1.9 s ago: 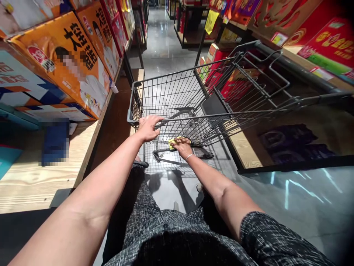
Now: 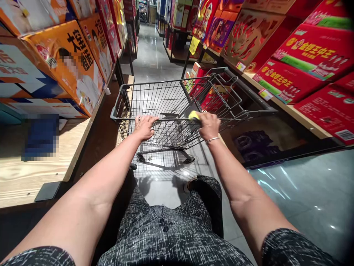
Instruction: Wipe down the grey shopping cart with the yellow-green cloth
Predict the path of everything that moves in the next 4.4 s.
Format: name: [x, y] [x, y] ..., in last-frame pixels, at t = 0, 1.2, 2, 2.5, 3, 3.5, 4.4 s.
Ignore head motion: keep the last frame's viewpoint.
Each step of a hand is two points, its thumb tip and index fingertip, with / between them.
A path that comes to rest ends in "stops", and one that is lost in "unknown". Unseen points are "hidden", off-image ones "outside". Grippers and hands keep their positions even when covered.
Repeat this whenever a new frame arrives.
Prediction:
yellow-green cloth: [194, 117] [181, 127] [188, 131] [183, 117] [207, 115] [190, 126] [213, 122]
left hand: [153, 130]/[159, 119] [151, 130]/[159, 119] [158, 130]/[165, 117] [158, 131]/[164, 115] [151, 127]/[160, 115] [165, 125]/[167, 116] [166, 119]/[169, 117]
right hand: [203, 124]/[197, 113] [183, 132]/[179, 126] [192, 133]/[187, 131] [190, 122]/[184, 113] [216, 119]/[210, 113] [191, 131]/[185, 123] [215, 129]/[211, 120]

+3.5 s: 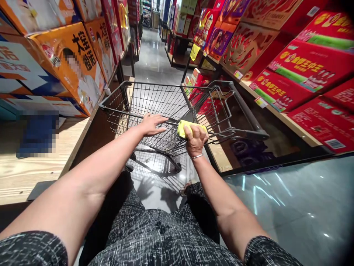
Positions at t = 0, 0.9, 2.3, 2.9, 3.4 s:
yellow-green cloth: [188, 129] [211, 126] [179, 149] [212, 141] [259, 130]
left hand: [164, 128]/[166, 119] [166, 122]/[169, 120] [167, 119]/[169, 120] [167, 121]/[169, 122] [169, 123]/[170, 125]
right hand: [189, 135]/[183, 127] [212, 133]/[209, 124] [182, 152]/[178, 149] unknown

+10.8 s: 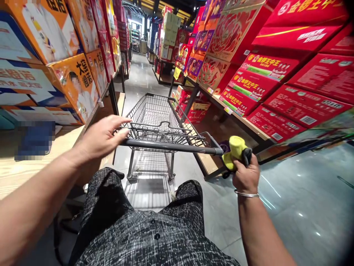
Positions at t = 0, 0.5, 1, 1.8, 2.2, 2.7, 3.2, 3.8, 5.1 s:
grey wire shopping cart: [158, 126] [156, 126] [155, 125] [162, 118] [162, 123] [160, 127] [165, 128] [164, 128] [157, 127]
yellow-green cloth: [236, 152] [201, 128] [192, 125] [164, 118] [153, 123] [133, 133] [156, 133] [137, 126] [121, 117]
left hand: [129, 130]/[131, 121] [153, 148]/[154, 138] [137, 120]/[139, 117] [159, 126]/[159, 124] [131, 126]/[140, 116] [95, 118]/[121, 114] [122, 109]/[126, 121] [113, 112]/[125, 119] [97, 106]/[116, 123]
right hand: [231, 159]/[238, 149] [202, 132]/[202, 125] [192, 130]/[193, 123] [164, 119]/[167, 119] [149, 135]/[155, 121] [139, 143]/[128, 139] [160, 146]/[154, 136] [147, 136]/[137, 126] [133, 127]/[121, 120]

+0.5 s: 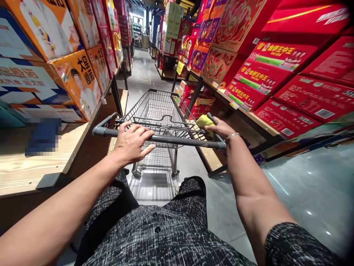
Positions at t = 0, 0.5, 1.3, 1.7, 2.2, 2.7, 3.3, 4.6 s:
grey wire shopping cart: [158, 122] [157, 121] [165, 114] [164, 119] [162, 122] [167, 124] [166, 123] [159, 123]
yellow-green cloth: [205, 123] [195, 120] [166, 114] [155, 119] [135, 130] [159, 130] [138, 122] [122, 114]
left hand: [155, 144]/[156, 134] [138, 116]/[140, 112] [161, 122]/[161, 120] [132, 122]/[141, 112] [96, 114]/[123, 110] [123, 105]/[128, 117] [113, 108]/[127, 115] [97, 102]/[118, 119]
right hand: [206, 128]/[206, 120] [196, 126]/[196, 118] [167, 115]/[169, 115] [151, 131]/[157, 116] [142, 139]/[130, 136] [163, 142]/[156, 132] [150, 132]/[139, 122] [135, 123]/[122, 116]

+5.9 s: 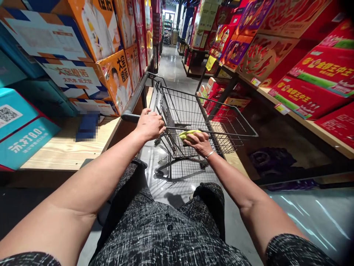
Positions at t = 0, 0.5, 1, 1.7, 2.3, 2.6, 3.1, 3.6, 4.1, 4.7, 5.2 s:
grey wire shopping cart: [191, 126] [191, 125] [190, 123] [190, 121] [191, 118] [189, 119] [189, 118] [188, 118] [187, 117] stops
yellow-green cloth: [189, 134] [201, 133] [193, 128] [178, 148] [162, 142] [173, 138] [193, 131] [192, 154] [209, 128] [198, 149] [213, 131]
right hand: [192, 144]/[184, 142] [205, 140]/[197, 135] [203, 136]/[196, 127] [180, 154]/[174, 152] [164, 149]/[157, 145] unknown

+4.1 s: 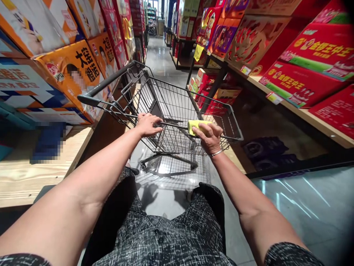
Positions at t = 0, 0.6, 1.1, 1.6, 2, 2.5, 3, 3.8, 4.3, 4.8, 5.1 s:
grey wire shopping cart: [171, 118] [170, 119] [170, 119] [170, 118] [173, 112] [171, 110] [174, 111] [170, 117] [174, 122] [182, 121] [184, 122]
yellow-green cloth: [197, 128] [190, 150] [202, 131] [208, 134] [194, 152] [215, 139] [214, 152] [226, 140] [223, 150] [202, 149] [192, 160]
left hand: [162, 129]/[162, 124] [156, 129]/[158, 126] [182, 141]/[187, 128] [180, 137]/[185, 129] [178, 132]/[183, 127] [179, 129]/[182, 125] [180, 129]/[182, 125] [183, 136]/[184, 131] [180, 128]/[181, 129] [185, 144]/[192, 137] [186, 146]/[193, 139]
right hand: [198, 135]/[193, 130] [193, 156]/[187, 153] [213, 143]/[206, 129] [211, 145]/[208, 133] [197, 157]/[191, 154] [217, 144]/[213, 139] [219, 158]/[213, 152] [233, 148]/[227, 140] [232, 160]/[225, 149] [209, 162]/[204, 145] [194, 168]/[187, 163]

